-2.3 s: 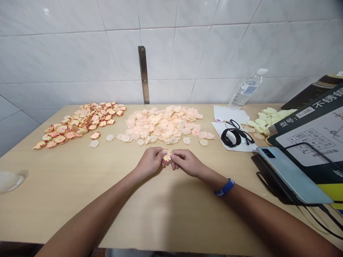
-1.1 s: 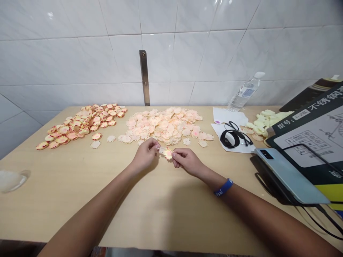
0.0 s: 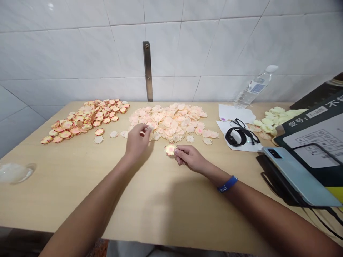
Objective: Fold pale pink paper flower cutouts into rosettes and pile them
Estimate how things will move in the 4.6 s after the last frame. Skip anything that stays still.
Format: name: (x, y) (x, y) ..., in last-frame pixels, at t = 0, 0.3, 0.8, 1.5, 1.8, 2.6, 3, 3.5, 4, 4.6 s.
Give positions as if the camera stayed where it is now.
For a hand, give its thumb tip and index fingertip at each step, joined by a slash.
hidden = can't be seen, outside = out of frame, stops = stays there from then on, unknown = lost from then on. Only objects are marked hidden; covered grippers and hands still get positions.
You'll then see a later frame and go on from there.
red-edged cream paper flower stack: (170, 150) (171, 147) (172, 146) (172, 154) (174, 156) stops
pale pink paper flower cutout: (150, 127) (156, 133) stops
left hand: (148, 128)/(147, 129) (159, 132)/(155, 134) (153, 133)/(154, 131) (167, 147)/(166, 152) (170, 149)/(171, 150) (169, 150)/(171, 153) (169, 149)/(166, 151) (170, 144)/(163, 155) (171, 146)/(170, 145) (173, 150)/(173, 152)

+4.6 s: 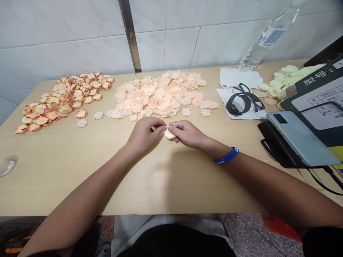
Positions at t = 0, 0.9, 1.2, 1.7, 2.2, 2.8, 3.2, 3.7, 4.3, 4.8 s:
red-edged cream paper flower stack: (169, 133) (171, 136) (172, 132) (164, 129) (164, 132) (163, 131) (165, 130) (168, 130) (165, 127) (165, 126)
left hand: (166, 127)/(166, 129) (163, 131)/(165, 134) (163, 130)/(164, 133) (162, 125)/(160, 128) (170, 130)/(163, 136) (168, 126)/(160, 134) (164, 124)/(157, 138) (167, 129)/(167, 128) (159, 120)/(159, 128) (160, 124)/(160, 127)
right hand: (166, 128)/(172, 138) (167, 131)/(175, 139) (166, 128)/(174, 137) (165, 128)/(166, 131) (164, 133)/(168, 134) (163, 133)/(168, 134) (163, 135)/(171, 142) (167, 131)/(174, 138) (166, 128)/(172, 137) (165, 128)/(174, 140)

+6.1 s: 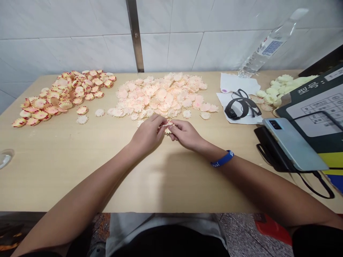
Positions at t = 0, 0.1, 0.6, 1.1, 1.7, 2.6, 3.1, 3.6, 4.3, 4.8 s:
red-edged cream paper flower stack: (168, 128) (168, 128) (165, 128) (167, 127) (167, 129) (177, 124) (173, 128) stops
pale pink paper flower cutout: hidden hidden (162, 121) (162, 125) (157, 120) (148, 112) (156, 117) stops
left hand: (165, 126)/(166, 127) (164, 125)/(166, 127) (159, 121)/(156, 126) (162, 123)/(160, 127) (166, 128)/(157, 135) (155, 114)/(156, 122) (158, 116)/(164, 119) (163, 118)/(161, 124) (163, 117)/(160, 122) (159, 113)/(165, 113)
right hand: (167, 127)/(171, 135) (168, 126)/(172, 136) (166, 126)/(172, 136) (168, 127)/(176, 134) (167, 126)/(172, 136) (173, 117)/(178, 130) (170, 121)/(177, 137) stops

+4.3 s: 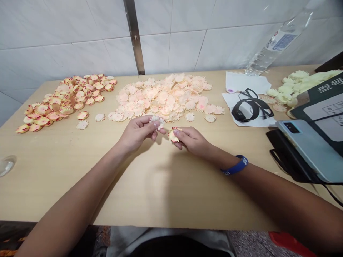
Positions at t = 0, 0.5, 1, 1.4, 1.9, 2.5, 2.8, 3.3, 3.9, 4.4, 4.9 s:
red-edged cream paper flower stack: (174, 135) (173, 135) (173, 134) (173, 138) (173, 140) (172, 140) (171, 138) (170, 138) (172, 136) (169, 150) (181, 120)
left hand: (164, 123)/(160, 127) (158, 119)/(165, 117) (159, 121)/(155, 103) (170, 133)/(173, 131) (170, 134)/(172, 135) (166, 131)/(163, 139) (163, 129)/(162, 136) (148, 121)/(148, 123) (155, 121)/(156, 125) (144, 107)/(135, 123) (172, 136)/(173, 139)
right hand: (171, 129)/(178, 145) (172, 129)/(180, 146) (170, 129)/(180, 145) (170, 133)/(178, 147) (172, 135)/(182, 147) (171, 135)/(181, 144) (169, 133)/(173, 141) (172, 136)/(179, 145) (171, 134)/(179, 143) (166, 151)/(169, 158) (181, 115)/(180, 126)

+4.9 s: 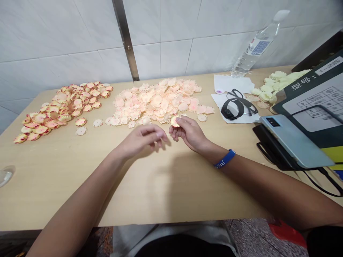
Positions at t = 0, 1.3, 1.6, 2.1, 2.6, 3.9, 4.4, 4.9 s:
red-edged cream paper flower stack: (175, 121) (169, 136) (170, 133) (168, 132) (167, 131) (169, 133) (169, 134) (167, 137)
left hand: (166, 136)/(168, 139) (164, 134)/(162, 137) (163, 133)/(166, 134) (163, 132)/(165, 136) (160, 130)/(160, 133) (163, 133)/(162, 135) (166, 133)/(164, 133) (163, 132)/(164, 134)
right hand: (174, 117)/(174, 127) (164, 138)/(165, 136) (163, 133)/(166, 134) (162, 132)/(167, 130) (165, 131)/(166, 127) (164, 132)/(163, 135) (166, 131)/(167, 139) (166, 129)/(169, 141)

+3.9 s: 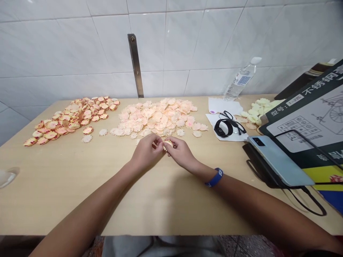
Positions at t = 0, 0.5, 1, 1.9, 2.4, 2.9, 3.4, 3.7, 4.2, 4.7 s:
left hand: (162, 144)/(161, 146) (165, 145)/(163, 145) (162, 144)/(163, 146) (161, 145)/(158, 147) (160, 143)/(152, 153) (163, 145)/(164, 147) (165, 146)/(161, 148) (166, 147)/(161, 148) (165, 147)/(162, 147) (161, 143)/(159, 147)
right hand: (163, 144)/(162, 147) (165, 143)/(166, 150) (165, 142)/(167, 153) (161, 148)/(164, 155) (164, 147)/(166, 154) (163, 146)/(167, 154) (162, 146)/(163, 148) (162, 146)/(163, 147) (162, 146)/(163, 147) (162, 144)/(164, 142)

